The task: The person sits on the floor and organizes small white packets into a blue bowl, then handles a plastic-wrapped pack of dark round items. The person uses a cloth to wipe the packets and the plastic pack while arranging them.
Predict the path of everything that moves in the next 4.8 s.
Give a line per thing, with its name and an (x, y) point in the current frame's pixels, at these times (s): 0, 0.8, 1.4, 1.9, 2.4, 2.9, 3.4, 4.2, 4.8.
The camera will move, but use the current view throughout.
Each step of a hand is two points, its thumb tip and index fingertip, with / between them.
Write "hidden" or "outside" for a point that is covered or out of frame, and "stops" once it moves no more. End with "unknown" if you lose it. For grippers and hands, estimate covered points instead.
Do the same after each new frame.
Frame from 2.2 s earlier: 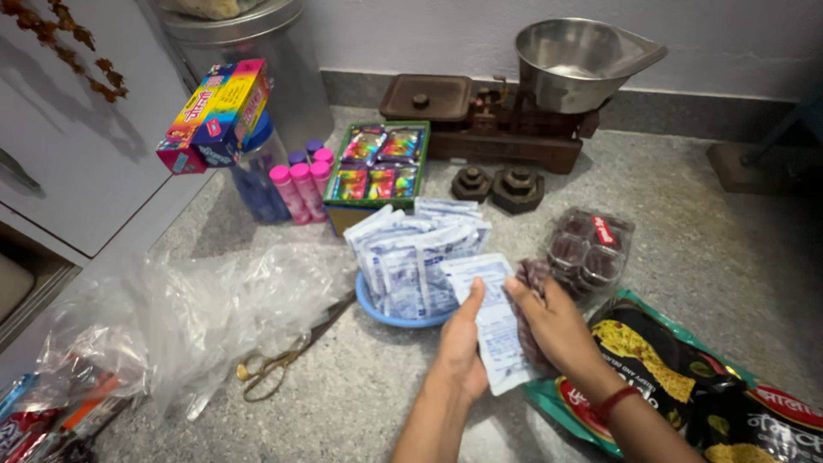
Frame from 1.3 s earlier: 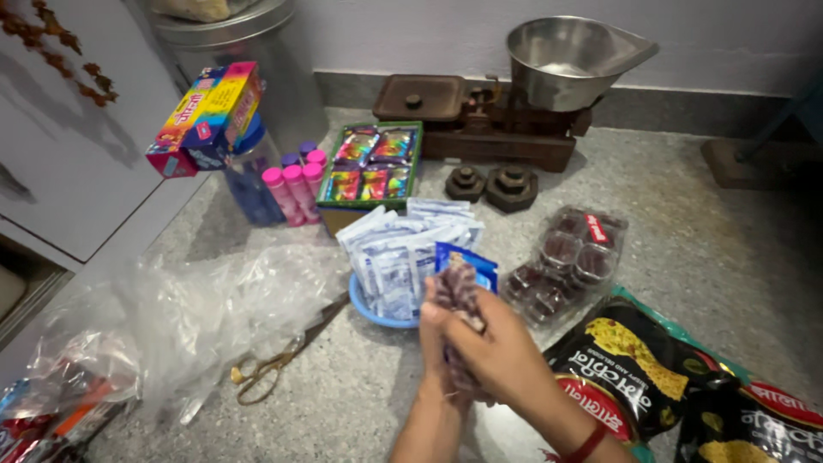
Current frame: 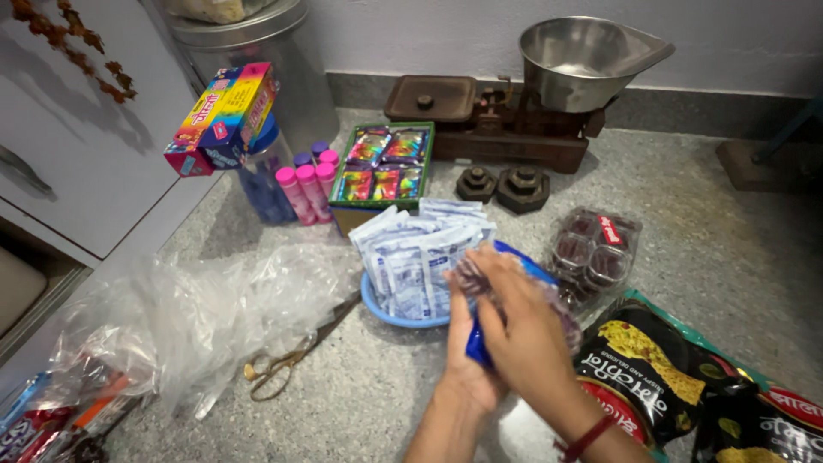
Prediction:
blue and white sachet: (495, 302) (464, 296) (455, 277) (454, 319) (462, 310) (438, 286) (487, 304) (440, 268) (422, 276)
purple patterned cloth: (478, 274) (496, 278) (505, 333) (505, 280) (473, 254) (448, 302) (543, 399) (492, 324) (467, 277)
left hand: (442, 276)/(499, 259) (404, 266)/(474, 255) (390, 279)/(462, 288) (405, 273)/(464, 255) (406, 271)/(468, 255) (387, 282)/(449, 275) (433, 265)/(485, 255) (424, 268)/(420, 250) (405, 278)/(384, 278)
right hand: (482, 295)/(478, 256) (489, 296)/(488, 273) (428, 337)/(435, 292) (443, 286)/(440, 259) (467, 274)/(477, 245) (416, 321)/(453, 278) (492, 331)/(490, 330) (454, 294)/(467, 297) (443, 286)/(462, 273)

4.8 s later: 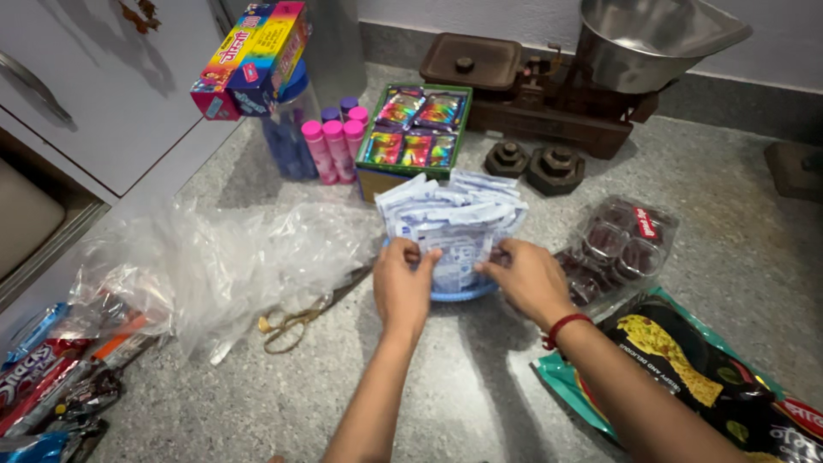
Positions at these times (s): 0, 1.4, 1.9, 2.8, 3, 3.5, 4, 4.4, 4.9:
purple patterned cloth: (504, 261) (537, 325) (535, 321) (560, 241) (521, 247) (431, 272) (373, 251) (368, 284) (391, 369)
blue bowl of white sachets: (450, 244) (466, 287) (473, 301) stops
red-labelled clear pack of dark sweets: (628, 240) (628, 240) (628, 240) (628, 240) (628, 240) (628, 240) (634, 242) (660, 267) (687, 293)
clear pack of dark sweets: (585, 280) (585, 280) (585, 280) (585, 280) (585, 280) (585, 280) (576, 290) (596, 321) (618, 339)
left hand: (439, 254)/(417, 252) (389, 322)/(400, 316) (417, 255)/(448, 251) (579, 248)/(560, 200) (524, 246)/(524, 213) (414, 236)/(421, 221) (370, 224)/(370, 213) (347, 254)/(358, 257) (405, 299)/(422, 298)
right hand: (478, 268)/(498, 256) (522, 300)/(533, 275) (522, 306)/(524, 281) (612, 195)/(551, 212) (567, 207)/(509, 230) (544, 226)/(546, 220) (532, 261)/(560, 254) (555, 295)/(581, 283) (560, 298)/(576, 278)

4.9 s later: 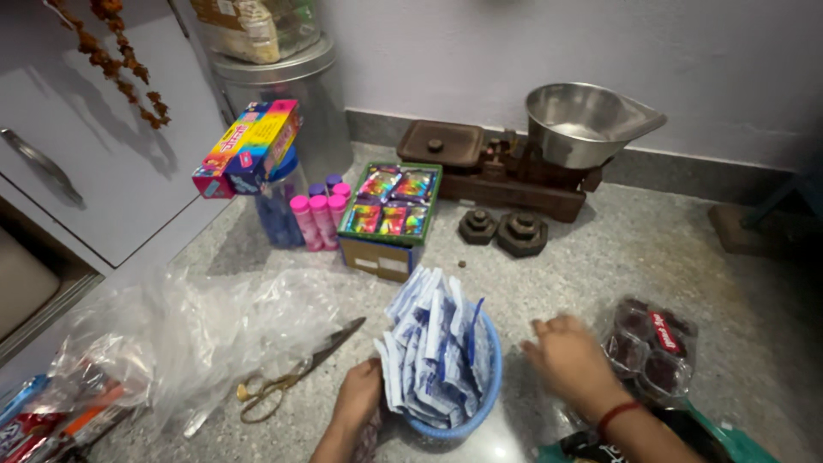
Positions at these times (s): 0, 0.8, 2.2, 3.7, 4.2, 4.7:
purple patterned cloth: (369, 435) (415, 406) hidden (322, 306) (336, 357) (384, 360)
blue bowl of white sachets: (440, 358) (480, 333) (423, 344) (423, 344) (423, 344) (461, 326)
tiny dark round piece: (462, 264) hidden (478, 273) hidden hidden hidden
left hand: (383, 360)/(400, 358) (426, 340)/(436, 337) (397, 316)/(401, 311) (392, 311)/(387, 312) (392, 330)/(394, 334) (418, 312)/(406, 317)
right hand: (527, 353)/(541, 333) (507, 377)/(506, 384) (486, 278)/(481, 274) (484, 214)/(481, 209) (476, 270)/(487, 273) (512, 343)/(504, 352)

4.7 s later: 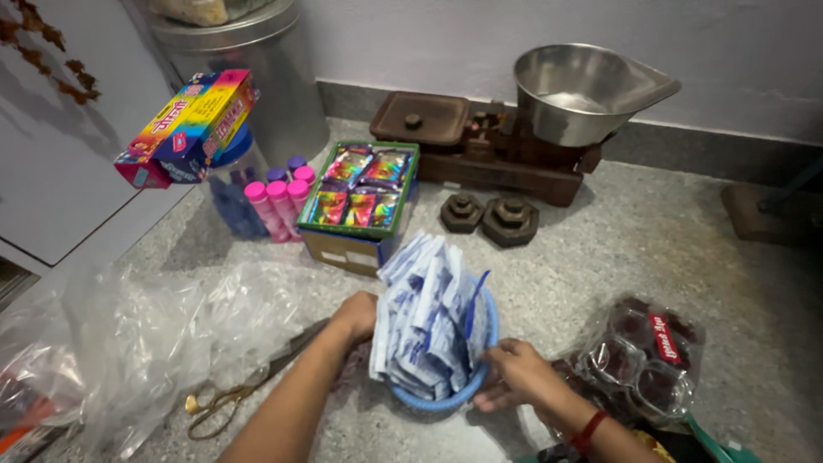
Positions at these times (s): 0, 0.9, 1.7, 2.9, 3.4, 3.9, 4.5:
purple patterned cloth: (352, 363) (383, 345) (440, 394) (378, 374) (420, 375) (483, 364) (498, 399)
blue bowl of white sachets: (435, 328) (450, 260) (453, 252) stops
red-labelled clear pack of dark sweets: (649, 355) (649, 355) (642, 352) (450, 409) (461, 414) (478, 407) (460, 404)
left hand: (390, 309)/(378, 314) (403, 283)/(412, 288) (447, 326)/(453, 333) (331, 337)/(343, 334) (389, 331)/(401, 326) (423, 325)/(439, 336) (399, 365)/(388, 375)
right hand: (491, 348)/(482, 356) (498, 281)/(493, 290) (570, 311)/(621, 277) outside/(451, 378) (448, 446)/(436, 353) (478, 386)/(493, 344) (482, 415)/(494, 386)

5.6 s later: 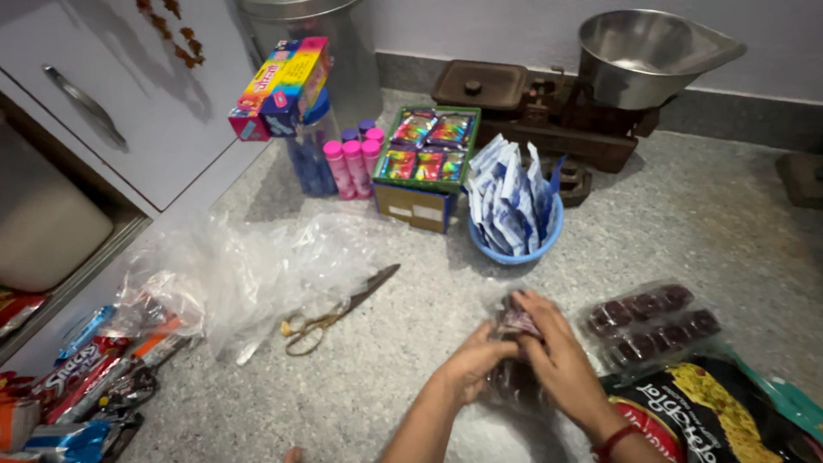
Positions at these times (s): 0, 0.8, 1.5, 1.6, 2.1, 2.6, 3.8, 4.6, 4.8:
purple patterned cloth: (517, 318) (517, 297) (500, 323) (512, 318) (554, 336) (572, 340) (554, 327) (583, 314) (562, 323)
red-labelled clear pack of dark sweets: (514, 360) (505, 332) (476, 320) (482, 320) (508, 329) (528, 324) (499, 302) (521, 348) (510, 334)
left hand: (520, 348)/(520, 322) (493, 301)/(506, 302) (466, 304)/(477, 304) (473, 308)/(481, 306) (502, 332)/(496, 302) (509, 308)/(509, 291) (485, 271)/(511, 286) (500, 309)/(514, 323) (483, 296)/(505, 307)
right hand: (525, 336)/(520, 296) (522, 309)/(523, 284) (501, 353)/(500, 315) (513, 342)/(513, 308) (561, 309)/(560, 296) (585, 297)/(555, 309) (555, 310)/(537, 284) (585, 289)/(585, 263) (565, 301)/(564, 278)

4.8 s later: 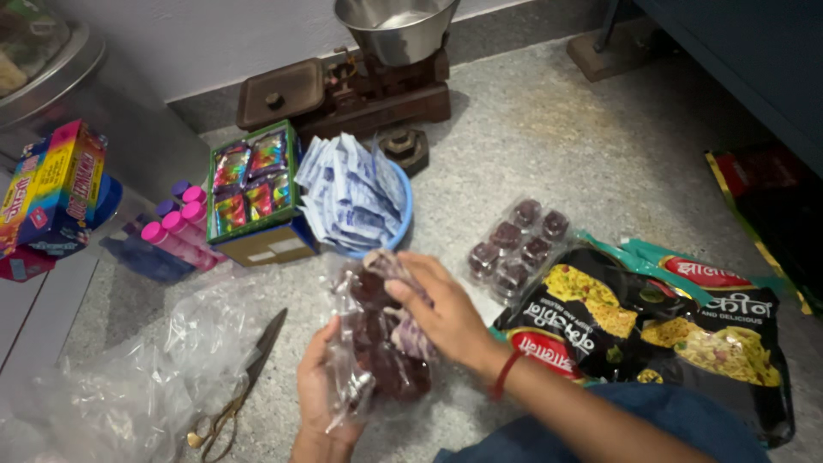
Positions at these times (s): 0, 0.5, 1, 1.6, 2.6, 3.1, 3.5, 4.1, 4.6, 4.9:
purple patterned cloth: (405, 309) (350, 368) (359, 332) (462, 307) (433, 290) (421, 319) (424, 293) (417, 317) (398, 373) (416, 296)
red-labelled clear pack of dark sweets: (373, 341) (338, 346) (334, 328) (382, 312) (399, 360) (372, 356) (352, 344) (344, 323) (326, 322) (338, 324)
left hand: (331, 321)/(359, 318) (298, 326)/(331, 316) (296, 323)/(338, 315) (301, 313)/(342, 307) (364, 325)/(384, 330) (318, 320)/(352, 320) (297, 324)/(324, 314) (283, 321)/(307, 308) (275, 328)/(301, 315) (291, 325)/(312, 319)
right hand: (394, 290)/(395, 263) (349, 433)/(339, 330) (375, 374)/(364, 300) (429, 284)/(413, 270) (414, 279)/(415, 280) (391, 317)/(395, 318) (397, 299)/(411, 295) (395, 291)/(387, 300) (371, 337)/(370, 347) (390, 300)/(407, 288)

